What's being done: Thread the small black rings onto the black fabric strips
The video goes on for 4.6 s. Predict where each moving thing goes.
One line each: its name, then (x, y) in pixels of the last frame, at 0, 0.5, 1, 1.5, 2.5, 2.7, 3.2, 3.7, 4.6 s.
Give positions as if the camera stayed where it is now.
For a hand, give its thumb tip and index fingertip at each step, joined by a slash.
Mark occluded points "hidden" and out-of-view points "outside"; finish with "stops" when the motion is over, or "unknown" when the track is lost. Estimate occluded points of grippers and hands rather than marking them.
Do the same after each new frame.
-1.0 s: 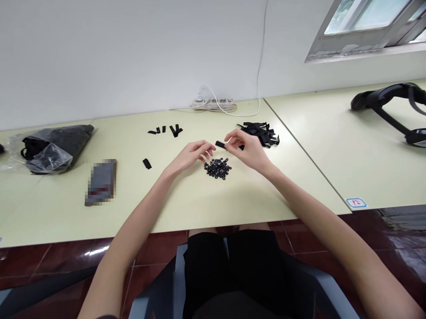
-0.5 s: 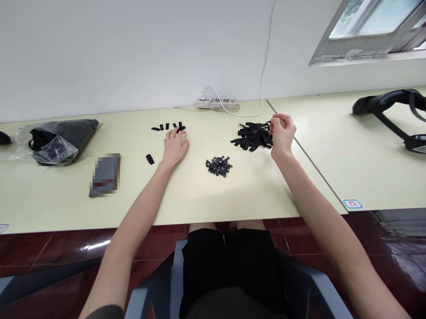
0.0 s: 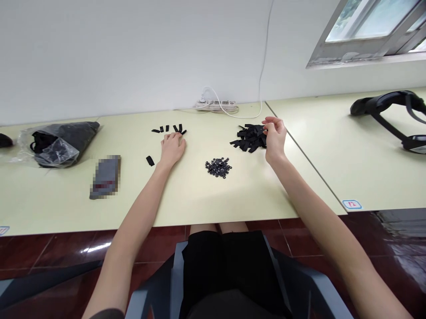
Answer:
black fabric strip: (183, 133) (215, 134) (217, 138) (217, 141) (223, 149) (225, 147) (225, 142) (225, 143) (222, 148)
left hand: (184, 139)/(185, 136) (213, 137)/(210, 139) (215, 138)/(214, 139) (218, 147)/(216, 139) (221, 158)/(227, 146) (222, 157)/(228, 143) (227, 155)/(224, 142) (224, 149)/(220, 155) (223, 150)/(220, 159)
right hand: (267, 121)/(266, 120) (222, 146)/(219, 145) (219, 151)/(217, 158) (221, 149)/(218, 154) (223, 147)/(225, 151) (225, 141)/(228, 143) (224, 143)/(230, 138) (229, 141)/(227, 140) (224, 150)/(224, 156)

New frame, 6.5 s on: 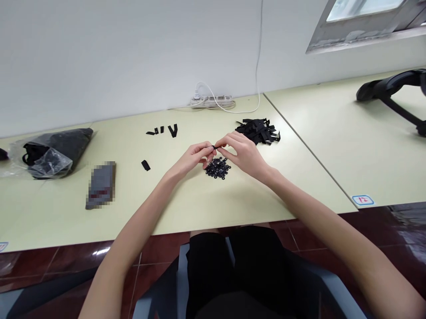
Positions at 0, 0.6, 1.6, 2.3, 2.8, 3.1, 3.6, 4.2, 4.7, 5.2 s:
black fabric strip: (216, 147) (216, 154) (215, 157) (221, 137) (250, 119) hidden hidden hidden hidden hidden
black fabric strip: (176, 130) (176, 130) (176, 130) (176, 130) (180, 130) (181, 139) (190, 142) (217, 144) (219, 154) (221, 147)
left hand: (218, 146)/(214, 157) (218, 153)/(214, 157) (216, 156)/(213, 159) (209, 145)/(209, 147) (181, 143)/(184, 141) (182, 143)/(182, 142) (190, 140)/(190, 144) (217, 149)/(213, 146) (211, 150)/(213, 153) (218, 147)/(218, 149)
right hand: (219, 147)/(216, 151) (220, 156)/(217, 161) (220, 156)/(217, 162) (224, 139)/(227, 142) (254, 124)/(254, 120) (262, 121)/(260, 119) (229, 143)/(224, 146) (218, 140)/(222, 142) (215, 144)/(217, 149) (217, 146)/(219, 145)

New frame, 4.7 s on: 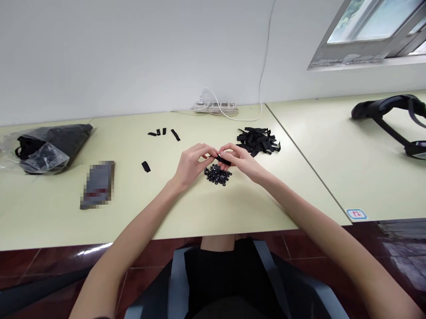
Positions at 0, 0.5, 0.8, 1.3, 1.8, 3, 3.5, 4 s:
black fabric strip: (224, 160) (225, 154) (223, 153) (220, 153) (224, 160) (223, 156) (215, 161) (216, 164)
left hand: (215, 155)/(216, 158) (221, 154)/(221, 155) (223, 152)/(217, 156) (226, 156)/(222, 159) (229, 158)/(224, 161) (220, 155)/(214, 163) (218, 161)/(216, 165) (217, 160)/(215, 162)
right hand: (219, 151)/(220, 155) (221, 153)/(222, 152) (224, 152)/(227, 155) (223, 157)/(224, 161) (222, 159)/(225, 164) (222, 156)/(218, 159) (217, 167)/(215, 170) (221, 163)/(216, 168)

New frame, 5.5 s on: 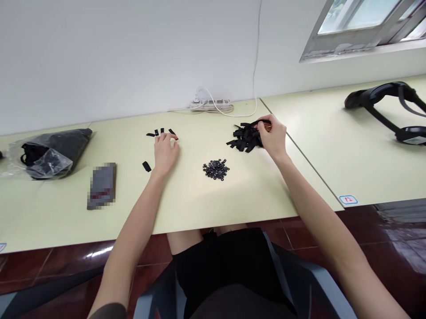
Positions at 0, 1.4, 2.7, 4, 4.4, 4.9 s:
black fabric strip: (173, 134) (215, 147) (217, 149) (215, 151) (214, 158) (214, 162)
left hand: (176, 144)/(179, 140) (216, 151)/(209, 148) (220, 153)/(215, 159) (215, 151)/(212, 159) (216, 159)/(211, 165) (216, 164)/(209, 169)
right hand: (259, 122)/(258, 123) (216, 149)/(216, 142) (220, 148)/(219, 151) (217, 155)/(215, 154) (218, 158)/(213, 162) (217, 163)/(216, 167)

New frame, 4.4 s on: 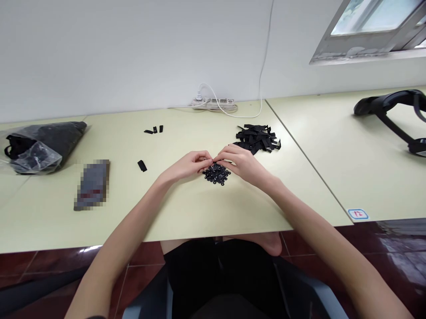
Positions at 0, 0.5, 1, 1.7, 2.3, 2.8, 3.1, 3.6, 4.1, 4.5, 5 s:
black fabric strip: (214, 161) (214, 165) (215, 166) (211, 153) (215, 156) (244, 129) hidden hidden hidden hidden hidden
black fabric strip: (142, 166) (142, 166) (142, 166) (142, 166) (142, 166) (142, 166) (142, 166) (143, 165) (205, 147) (220, 149) (218, 144)
left hand: (217, 162)/(211, 168) (217, 167)/(209, 172) (218, 166)/(210, 173) (216, 151)/(209, 160) (218, 148)/(208, 159) (212, 146)/(209, 155) (185, 155)/(186, 155) (143, 169)/(143, 167) (198, 143)/(195, 149) (216, 137)/(214, 146) (215, 138)/(215, 147)
right hand: (218, 161)/(213, 165) (218, 166)/(217, 171) (222, 169)/(219, 174) (221, 163)/(211, 161) (221, 156)/(214, 156) (243, 133)/(243, 132) (261, 130)/(262, 122) (235, 143)/(229, 146) (220, 155)/(215, 149) (221, 149)/(220, 151) (223, 147)/(224, 153)

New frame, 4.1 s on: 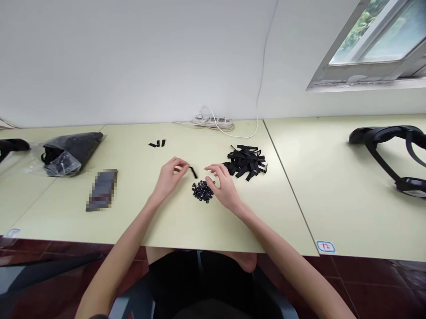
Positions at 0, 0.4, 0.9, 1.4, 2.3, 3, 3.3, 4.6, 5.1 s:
black fabric strip: (193, 171) (204, 175) (202, 172) (208, 179) (208, 178) (209, 179) (197, 171) (201, 182) (201, 179)
left hand: (189, 165)/(188, 169) (203, 163)/(204, 167) (201, 164)/(204, 169) (211, 177)/(211, 177) (213, 179)/(212, 179) (211, 178)/(211, 177) (205, 168)/(202, 169) (208, 179)/(206, 181) (207, 176)/(207, 178)
right hand: (207, 177)/(203, 172) (208, 173)/(208, 173) (210, 172)/(211, 175) (212, 175)/(213, 180) (215, 175)/(215, 178) (216, 175)/(216, 178) (206, 187)/(207, 192) (212, 179)/(206, 179) (208, 181)/(209, 182)

